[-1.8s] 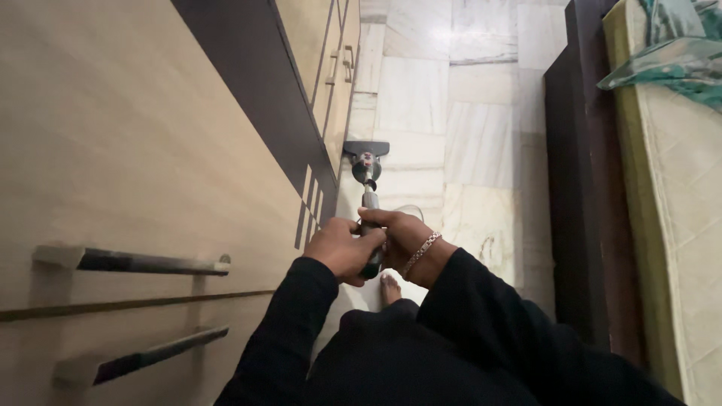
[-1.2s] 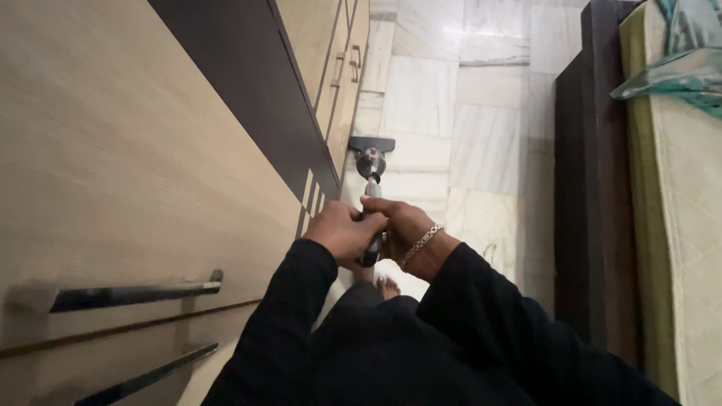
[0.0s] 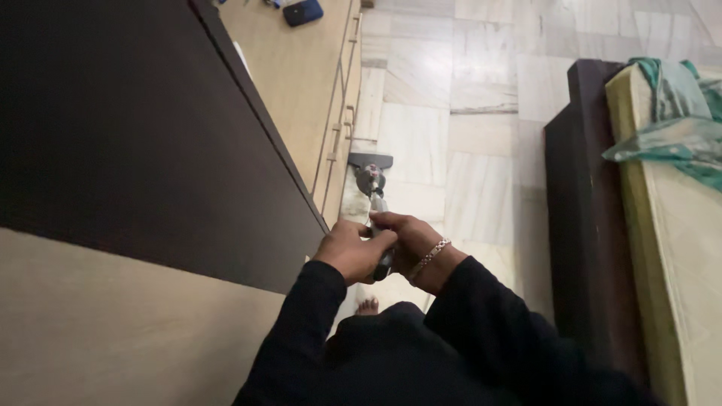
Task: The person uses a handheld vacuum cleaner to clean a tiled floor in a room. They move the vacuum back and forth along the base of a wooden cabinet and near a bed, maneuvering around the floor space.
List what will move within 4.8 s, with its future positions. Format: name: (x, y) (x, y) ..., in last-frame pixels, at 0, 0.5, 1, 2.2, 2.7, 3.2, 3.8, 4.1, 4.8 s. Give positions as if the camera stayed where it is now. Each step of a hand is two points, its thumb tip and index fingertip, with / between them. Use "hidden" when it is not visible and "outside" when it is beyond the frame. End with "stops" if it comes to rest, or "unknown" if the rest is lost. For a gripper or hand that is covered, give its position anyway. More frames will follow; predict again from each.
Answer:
gray stick vacuum cleaner: (375, 191) (364, 140) (371, 115) (379, 55) (379, 26) (382, 7) (384, 2) outside (385, 13)
left hand: (391, 235)/(379, 248) (373, 182)/(369, 188) (373, 148)/(376, 165) (381, 92)/(377, 107) (380, 63)/(379, 79) (384, 40)/(386, 55) (387, 36)/(385, 49) (385, 28)/(384, 44) (390, 34)/(386, 53)
right hand: (376, 211)/(368, 233) (363, 162)/(358, 180) (364, 131)/(358, 151) (371, 68)/(366, 86) (375, 46)/(369, 60) (377, 26)/(373, 40) (380, 15)/(374, 31) (379, 13)/(372, 29) (382, 31)/(378, 46)

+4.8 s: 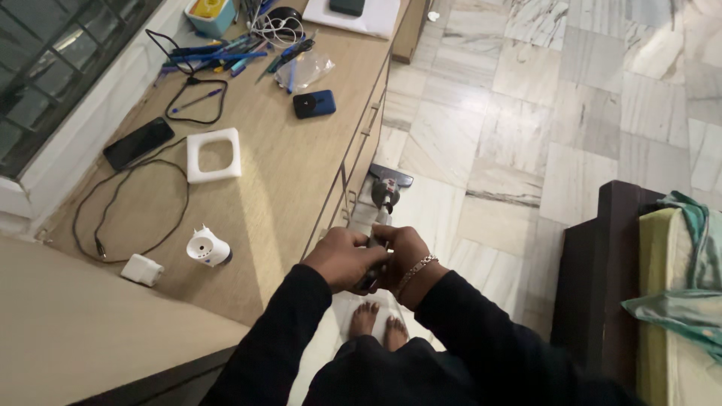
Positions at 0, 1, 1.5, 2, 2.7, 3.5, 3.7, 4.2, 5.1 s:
gray stick vacuum cleaner: (386, 205) (378, 248) (386, 238) (388, 212) (398, 175) (406, 143) (409, 138) (408, 137) (388, 173)
left hand: (383, 252)/(377, 261) (413, 333)/(418, 290) (410, 292)/(389, 301) (409, 263)/(394, 267) (413, 221)/(399, 229) (422, 188)/(409, 195) (426, 183)/(411, 193) (419, 178)/(407, 191) (394, 221)/(378, 231)
right hand: (379, 224)/(370, 240) (400, 247)/(371, 254) (396, 242)/(376, 252) (398, 219)/(379, 222) (410, 195)/(391, 195) (407, 155)/(396, 169) (409, 152)/(400, 167) (404, 154)/(397, 170) (380, 192)/(372, 207)

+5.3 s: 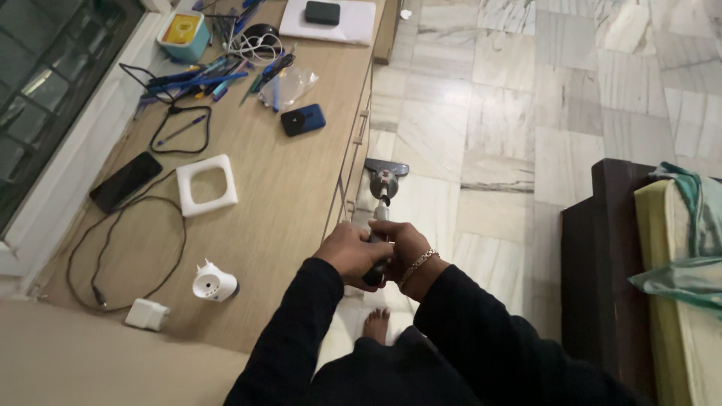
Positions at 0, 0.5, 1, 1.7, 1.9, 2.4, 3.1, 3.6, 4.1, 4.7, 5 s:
gray stick vacuum cleaner: (384, 197) (385, 231) (378, 284) (373, 372) (371, 390) outside outside outside outside outside outside
left hand: (396, 256)/(380, 263) (394, 293)/(379, 295) (389, 357)/(373, 356) outside outside outside outside outside outside outside outside
right hand: (376, 220)/(370, 236) (381, 256)/(371, 274) (381, 301)/(367, 320) (377, 383)/(364, 405) (374, 404)/outside outside outside outside outside outside outside

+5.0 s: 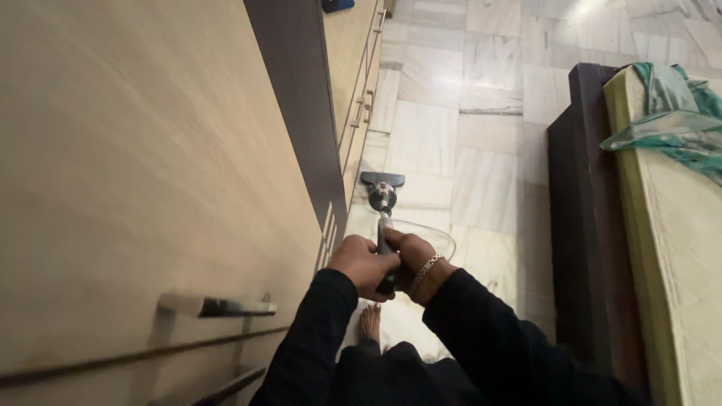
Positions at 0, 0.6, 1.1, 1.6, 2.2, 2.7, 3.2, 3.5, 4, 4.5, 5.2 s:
gray stick vacuum cleaner: (384, 209) (404, 252) (405, 288) (403, 328) (399, 340) (394, 334) (401, 303) (405, 284) (403, 299) (400, 316) (398, 349)
left hand: (402, 269)/(386, 271) (419, 320)/(404, 315) (422, 363)/(404, 367) outside outside outside (413, 378)/(401, 372) (413, 357)/(400, 339) (408, 371)/(390, 353) (422, 404)/outside outside
right hand: (387, 228)/(374, 246) (406, 268)/(389, 285) (407, 308)/(388, 327) (400, 344)/(381, 365) (386, 349)/(378, 368) (395, 374)/(377, 374) (405, 320)/(388, 340) (420, 300)/(396, 319) (413, 329)/(382, 339) (405, 335)/(385, 356) (409, 366)/(385, 398)

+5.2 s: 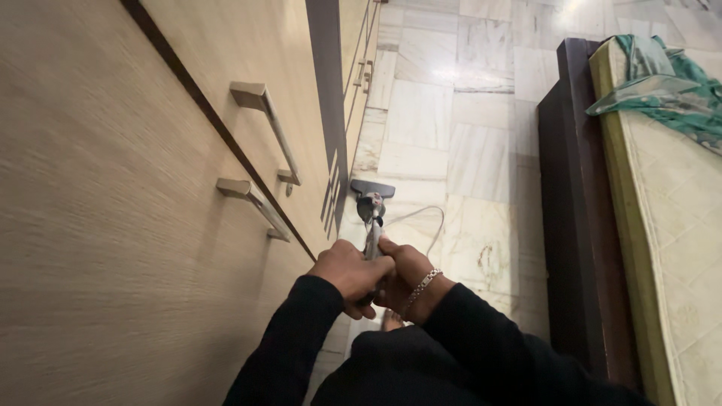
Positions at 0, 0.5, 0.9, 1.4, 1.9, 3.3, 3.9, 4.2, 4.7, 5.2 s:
gray stick vacuum cleaner: (375, 215) (368, 225) (358, 234) (349, 253) (339, 272) (316, 295) (340, 268) (352, 243) (357, 232) (357, 213)
left hand: (387, 261)/(371, 289) (380, 244)/(367, 282) (375, 242)/(366, 279) (362, 276)/(350, 317) (350, 316)/(333, 359) (345, 296)/(338, 344) (359, 297)/(349, 339) (362, 289)/(355, 322) (365, 278)/(358, 312) (365, 264)/(358, 291)
right hand: (385, 238)/(365, 260) (384, 229)/(368, 250) (374, 220)/(363, 241) (362, 244)/(350, 286) (345, 270)/(328, 311) (328, 274)/(324, 318) (337, 277)/(325, 302) (340, 270)/(332, 293) (352, 254)/(342, 283) (354, 239)/(345, 259)

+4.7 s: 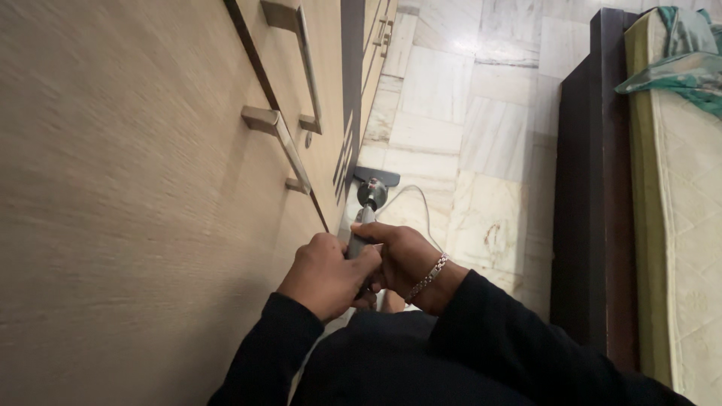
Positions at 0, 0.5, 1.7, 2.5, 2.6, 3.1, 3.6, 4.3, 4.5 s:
gray stick vacuum cleaner: (370, 204) (370, 186) (391, 122) (430, 92) (429, 89) (423, 58) (420, 29) outside outside
left hand: (377, 252)/(367, 285) (376, 238)/(368, 265) (397, 167)/(383, 187) (435, 134)/(418, 154) (431, 130)/(415, 152) (428, 98)/(409, 120) (426, 73)/(412, 91) (423, 29)/(412, 45) (418, 13)/(412, 33)
right hand: (363, 227)/(352, 256) (366, 212)/(355, 233) (391, 140)/(384, 167) (423, 109)/(416, 131) (422, 104)/(415, 126) (414, 72)/(409, 94) (416, 50)/(409, 69) (416, 11)/(411, 33) (414, 4)/(410, 24)

